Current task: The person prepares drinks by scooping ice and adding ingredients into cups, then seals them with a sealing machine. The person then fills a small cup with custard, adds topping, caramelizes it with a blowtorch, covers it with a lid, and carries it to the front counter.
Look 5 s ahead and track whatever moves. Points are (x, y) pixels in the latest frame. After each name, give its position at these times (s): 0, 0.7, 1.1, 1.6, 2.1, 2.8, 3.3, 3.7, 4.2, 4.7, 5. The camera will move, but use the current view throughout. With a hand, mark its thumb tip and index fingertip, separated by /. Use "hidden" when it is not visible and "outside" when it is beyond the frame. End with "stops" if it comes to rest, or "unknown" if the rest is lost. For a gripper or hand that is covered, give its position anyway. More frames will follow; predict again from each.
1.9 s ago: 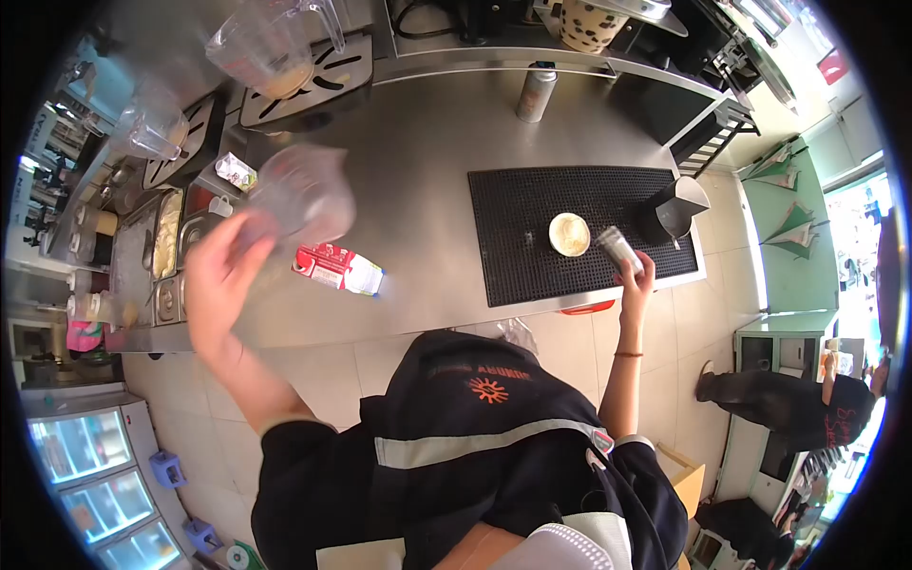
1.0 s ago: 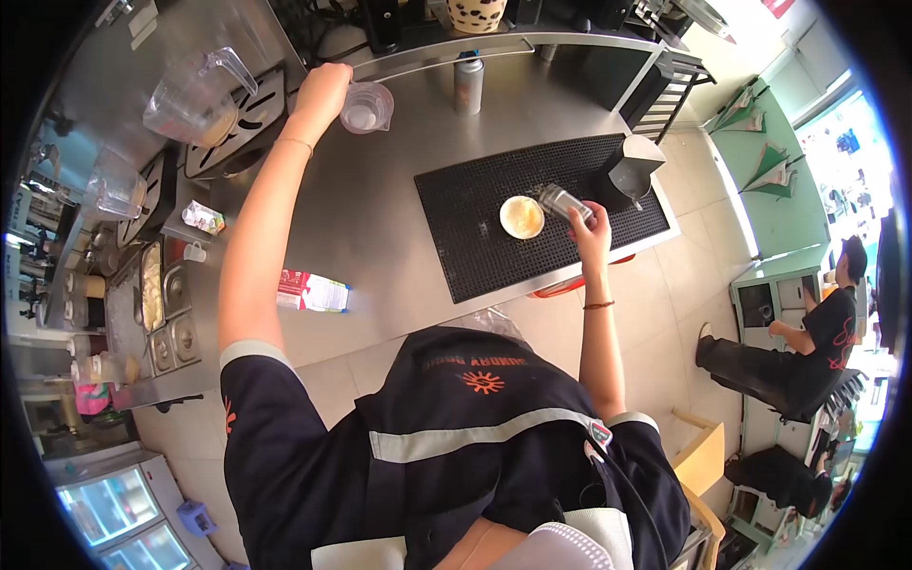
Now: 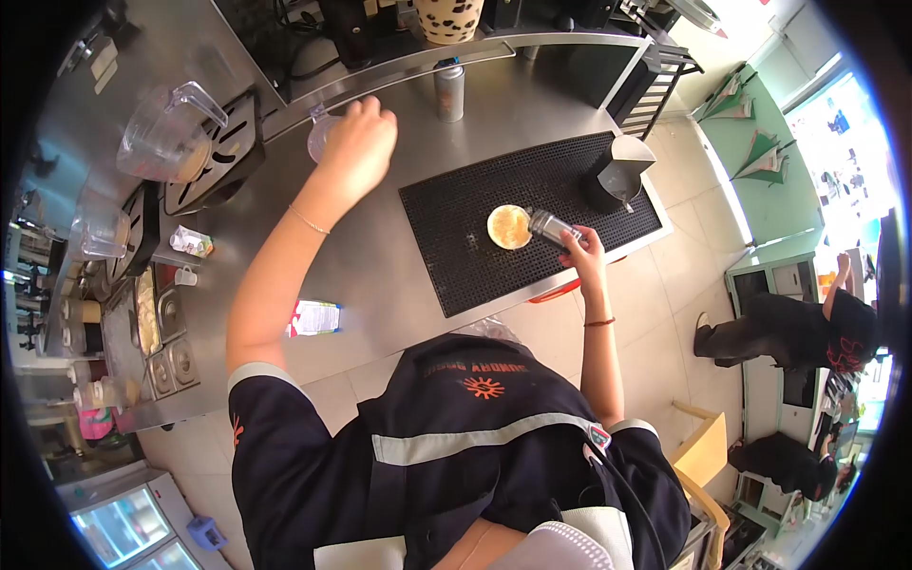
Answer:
small metal topping shaker: (554, 229) (549, 194) (526, 132) (514, 127) stops
blowtorch with blue head: (449, 90) (458, 91) (444, 122) (436, 215) (421, 230) (420, 276) (432, 282) (464, 270) (554, 335) stops
metal ring guard with handle: (620, 187) (620, 187) (620, 187) (620, 187) (629, 180) (517, 234) stops
left hand: (384, 142)/(379, 127) (479, 77)/(438, 65) (461, 113)/(439, 105) (452, 217)/(432, 196) (437, 234)/(417, 213) (436, 279)/(415, 254) (450, 291)/(430, 258) (487, 282)/(447, 246) (562, 291)/(572, 259) (573, 285)/(577, 264) (580, 286)/(586, 262)
right hand: (567, 231)/(571, 228) (551, 215)/(550, 192) (519, 146)/(534, 131) (625, 196)/(633, 187) (657, 189)/(651, 174) (556, 251)/(556, 249) (555, 252)/(554, 251) (524, 268)/(526, 245) (551, 293)/(544, 275) (565, 284)/(556, 271) (574, 281)/(563, 269)

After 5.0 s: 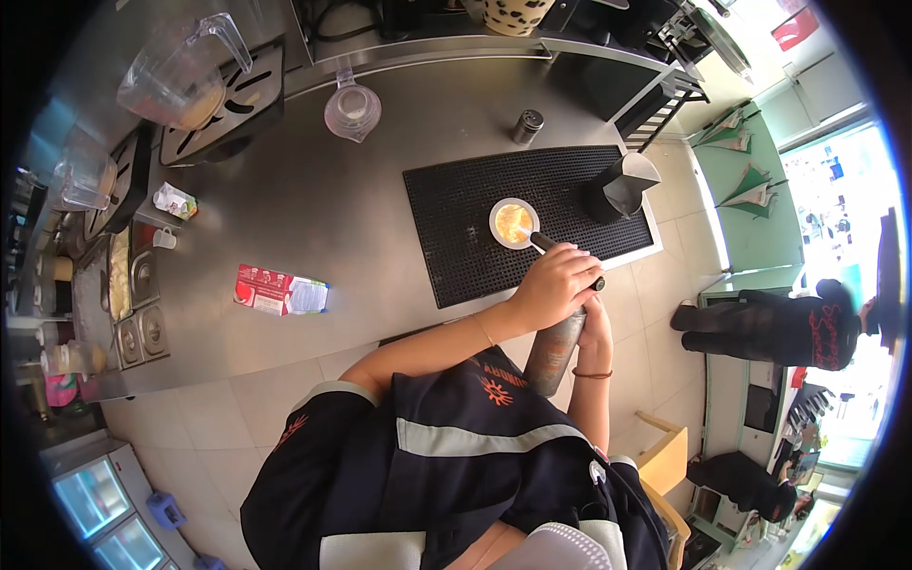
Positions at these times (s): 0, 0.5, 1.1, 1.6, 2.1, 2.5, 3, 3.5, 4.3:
blowtorch with blue head: (556, 336) (558, 338) (558, 337) (563, 338) (568, 333) (572, 332) (568, 316) (561, 318) (507, 269)
left hand: (592, 292)/(601, 270) (593, 290)/(601, 269) (593, 289)/(599, 266) (594, 285)/(601, 265) (596, 269)/(604, 249) (597, 272)/(606, 254) (596, 252)/(602, 227) (587, 248)/(592, 228) (523, 266)/(509, 247)
right hand: (579, 287)/(568, 273) (581, 287)/(571, 273) (580, 287)/(571, 271) (581, 285)/(573, 276) (586, 269)/(574, 265) (589, 271)/(576, 269) (581, 248)/(571, 241) (572, 251)/(561, 244) (526, 228)/(528, 212)

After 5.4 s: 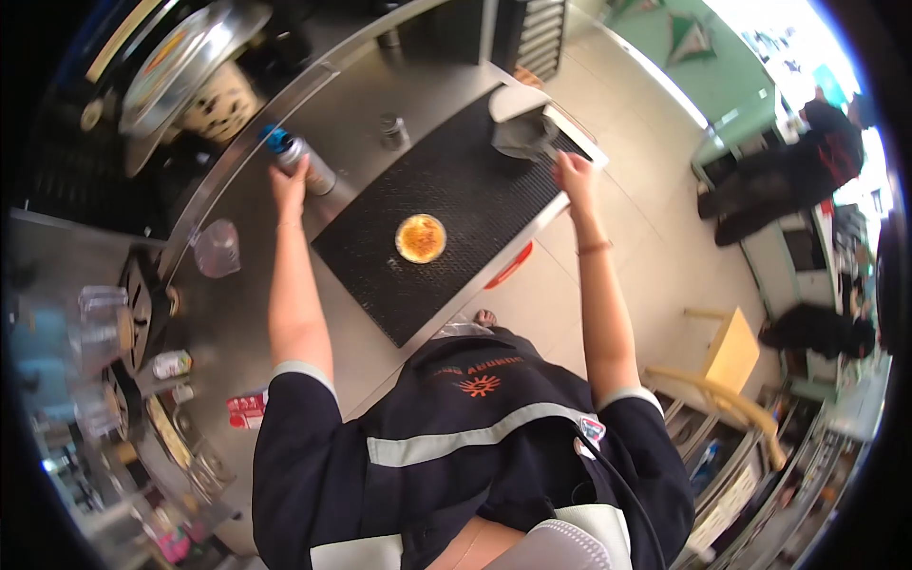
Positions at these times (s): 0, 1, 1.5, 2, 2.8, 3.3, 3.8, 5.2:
small cup of custard: (420, 238) (420, 238) (420, 238) (420, 238) (411, 243) (413, 245) (421, 236) (781, 193)
clear plastic lid: hidden hidden (499, 268) (478, 294) (410, 243) (412, 243) (418, 236) (796, 197)
sealed cup of bubble tea: (208, 97) (208, 97) (208, 97) (208, 97) (208, 97) (208, 97) (208, 97) (786, 250)
left hand: (308, 155)/(287, 158) (421, 308)/(410, 293) (446, 323)/(440, 313) (455, 295)/(465, 301) (386, 250)/(396, 245) (409, 252)/(407, 237) (436, 258)/(398, 213) (797, 223)/(791, 172)
right hand: (559, 152)/(552, 162) (488, 240)/(483, 238) (499, 247)/(494, 249) (484, 274)/(487, 254) (425, 268)/(395, 231) (429, 260)/(398, 232) (173, 77)/(213, 34) (795, 265)/(822, 240)

